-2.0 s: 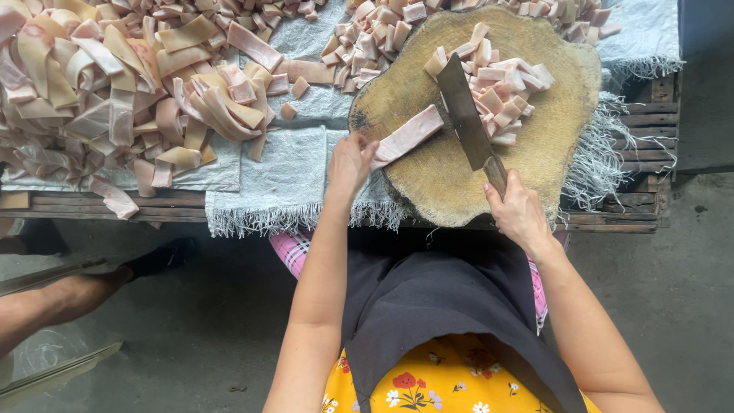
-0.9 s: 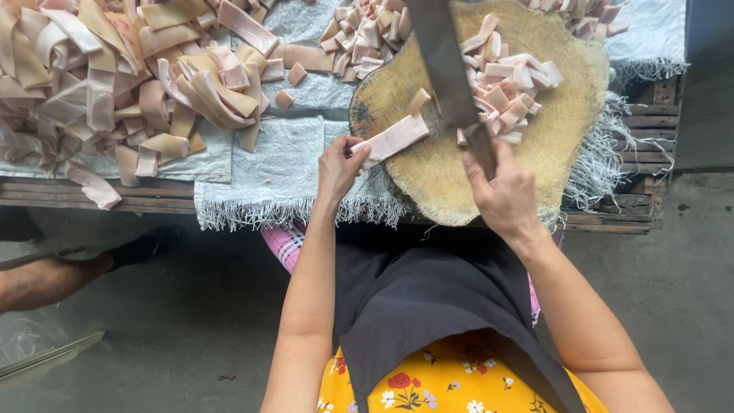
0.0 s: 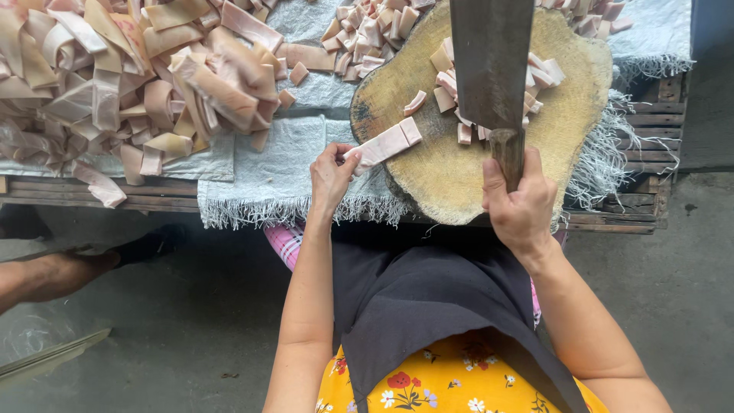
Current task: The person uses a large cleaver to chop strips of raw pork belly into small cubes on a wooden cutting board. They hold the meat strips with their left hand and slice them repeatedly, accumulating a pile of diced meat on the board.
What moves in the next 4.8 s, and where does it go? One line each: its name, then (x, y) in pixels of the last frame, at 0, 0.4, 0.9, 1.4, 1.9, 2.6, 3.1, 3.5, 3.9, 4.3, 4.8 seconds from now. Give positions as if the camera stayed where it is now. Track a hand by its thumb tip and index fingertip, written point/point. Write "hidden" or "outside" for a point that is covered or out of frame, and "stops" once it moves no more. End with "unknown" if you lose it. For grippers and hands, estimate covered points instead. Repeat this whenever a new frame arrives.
large metal cleaver: (495, 75) (425, 112) (451, 77) (496, 69) (463, 73) (468, 80) (408, 122) (500, 95) (569, 108) (535, 29) outside
pink pork strip: (384, 145) (382, 147) (402, 138) (401, 141) (402, 140) (405, 143) (396, 143) (407, 133) hidden hidden hidden
pile of diced pork: (530, 86) (530, 86) (530, 86) (530, 86) (530, 86) (530, 86) (530, 86) (530, 86) (520, 68) outside hidden
left hand: (358, 153)/(354, 149) (357, 153)/(353, 149) (380, 143)/(375, 141) (386, 141)/(382, 139) (390, 139)/(387, 134) (384, 136)/(382, 128) (397, 144)/(389, 138) (416, 144)/(391, 116) (516, 159)/(498, 102) (472, 26)/outside outside
right hand: (483, 163)/(493, 161) (452, 173)/(462, 169) (464, 166)/(475, 156) (482, 156)/(489, 151) (474, 162)/(484, 158) (468, 172)/(481, 159) (437, 181)/(449, 177) (506, 178)/(514, 176) (540, 179)/(553, 186) (507, 103)/(517, 109) (514, 72)/(524, 74)

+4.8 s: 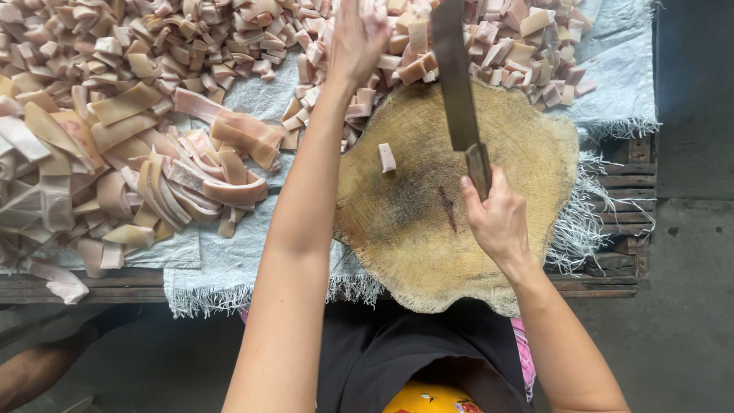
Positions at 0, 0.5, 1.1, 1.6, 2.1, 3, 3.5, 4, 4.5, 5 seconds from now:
large metal cleaver: (461, 98) (471, 79) (468, 181) (478, 184) (471, 179) (469, 173) (471, 174) (467, 175) (463, 180) (459, 185)
bunch of pork strips: (206, 178) (206, 178) (204, 184) (222, 210) (263, 247) (286, 251) (283, 243) (283, 243) (281, 262) (271, 256)
left hand: (387, 32)/outside (362, 119)/(365, 110) (251, 137)/(227, 117) (275, 203)/(259, 186) (201, 187)/(175, 173) (312, 205)/(300, 180) (251, 157)/(254, 124) (237, 187)/(221, 165) (263, 209)/(247, 191) (298, 273)/(252, 267)
right hand: (465, 179)/(476, 174) (484, 151)/(499, 144) (476, 251)/(493, 243) (484, 254)/(499, 252) (478, 248)/(495, 247) (476, 242)/(495, 239) (475, 241)/(496, 238) (474, 244)/(494, 236) (472, 249)/(493, 239) (468, 250)/(486, 241)

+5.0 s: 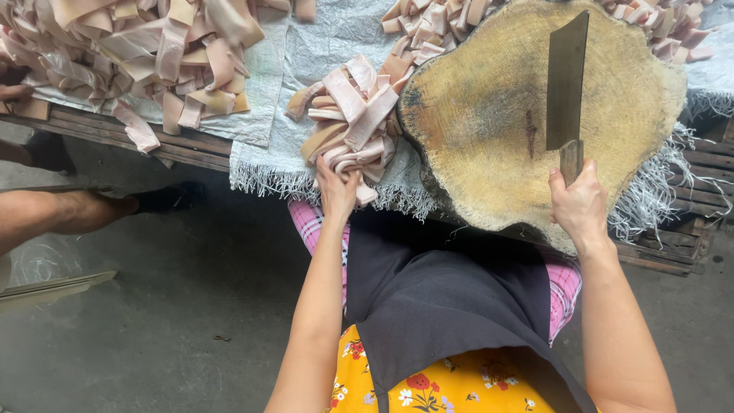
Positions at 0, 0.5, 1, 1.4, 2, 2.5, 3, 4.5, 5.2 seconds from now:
large metal cleaver: (565, 98) (568, 98) (568, 98) (549, 125) (555, 62) (547, 55) (488, 103) (566, 67) (523, 87)
short pale pork strip: hidden (355, 188) (355, 188) (380, 166) (458, 124) (465, 123) (442, 129) (474, 131) (472, 135)
left hand: (358, 173)/(316, 156) (343, 168)/(317, 130) (337, 184)/(324, 183) (366, 163)/(364, 152) (435, 128)/(425, 124) (444, 131)/(437, 128) (420, 131)/(412, 126) (456, 122)/(454, 116) (355, 113)/(348, 99)
right hand: (553, 169)/(572, 167) (554, 170)/(573, 170) (560, 168)/(570, 171) (545, 191)/(559, 196) (535, 163)/(544, 164) (546, 159)/(554, 154) (502, 168)/(520, 162) (552, 173)/(565, 171) (526, 182)/(536, 180)

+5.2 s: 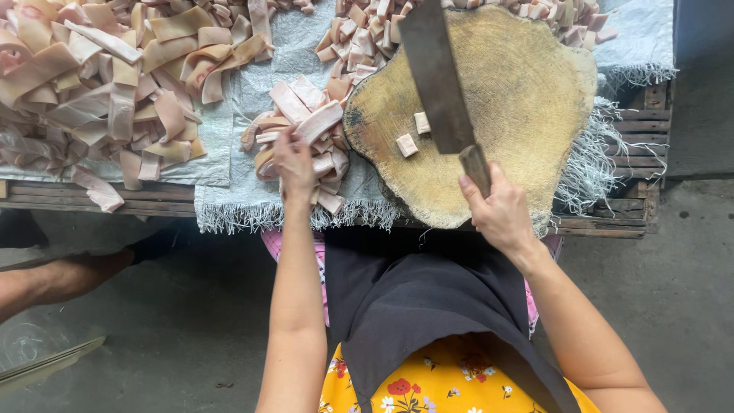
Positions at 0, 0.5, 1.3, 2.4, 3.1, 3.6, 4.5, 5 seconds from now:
large metal cleaver: (443, 94) (476, 126) (465, 90) (452, 115) (464, 86) (431, 107) (432, 110) (473, 114)
narrow pink pork strip: (318, 123) (324, 131) (404, 140) (406, 144) (411, 141) (408, 140) (402, 144) hidden
left hand: (304, 139)/(295, 127) (318, 141)/(315, 140) (380, 144)/(370, 145) (388, 144)/(382, 140) (395, 140)/(390, 136) (394, 139)/(391, 136) (320, 143)/(313, 126) (332, 120)/(327, 119)
right hand: (463, 180)/(475, 177) (490, 184)/(506, 183) (483, 172)/(498, 161) (473, 182)/(482, 182) (481, 166)/(492, 167) (457, 175)/(471, 166) (460, 193)/(469, 184) (488, 178)/(496, 182)

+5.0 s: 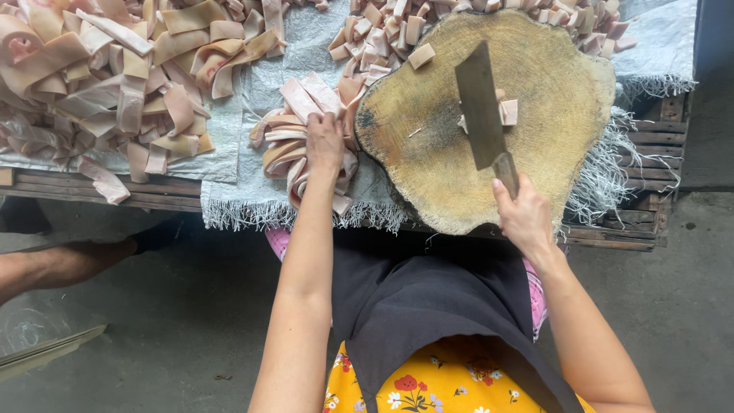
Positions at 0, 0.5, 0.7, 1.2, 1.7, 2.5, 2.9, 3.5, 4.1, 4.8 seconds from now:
large metal cleaver: (483, 117) (487, 123) (484, 123) (470, 89) (451, 114) (439, 113) (486, 81) (474, 90) (463, 87) (491, 80)
long pink pork strip: (325, 98) (363, 98) (426, 137) (409, 145) (406, 152) (402, 148) (408, 143) (403, 144) (399, 144) (405, 141)
left hand: (340, 119)/(335, 117) (348, 96)/(356, 87) (385, 148)/(389, 149) (375, 157)/(370, 148) (370, 160)/(366, 152) (369, 156)/(364, 149) (372, 154)/(367, 146) (371, 154)/(367, 146) (373, 150)/(370, 142) (388, 145)/(384, 139)
right hand: (496, 182)/(504, 185) (498, 188)/(510, 190) (494, 193)/(510, 187) (489, 178)/(504, 171) (478, 178)/(487, 175) (465, 176)/(476, 176) (496, 161)/(502, 161) (492, 166)/(501, 167) (485, 163)/(494, 164) (495, 166)/(505, 166)

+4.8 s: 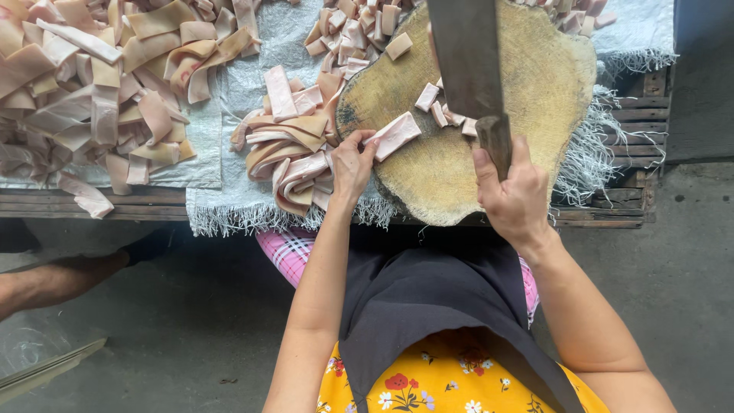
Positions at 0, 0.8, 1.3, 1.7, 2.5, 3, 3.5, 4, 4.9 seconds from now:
large metal cleaver: (473, 71) (413, 104) (452, 78) (418, 110) (465, 119) (468, 118) (454, 88) (426, 107) (418, 93)
long pink pork strip: (391, 137) (405, 130) (400, 132) (396, 142) hidden hidden hidden hidden hidden
flat pink pork strip: (280, 92) (280, 92) (280, 92) (280, 92) (283, 89) (320, 116) (397, 146) (392, 144) (392, 139)
left hand: (375, 141)/(370, 135) (387, 133)/(383, 127) (377, 126)/(377, 120) (386, 137)/(384, 129) (294, 111)/(276, 107) (322, 121)/(328, 116) (367, 147)/(362, 144) (369, 148)/(365, 144) (359, 145)/(355, 141)
right hand: (481, 159)/(491, 158) (441, 175)/(456, 170) (461, 173)/(471, 162) (448, 171)/(452, 180) (481, 184)/(493, 190) (481, 184)/(497, 185) (474, 177)/(489, 170) (454, 172)/(467, 164) (442, 170)/(456, 167)

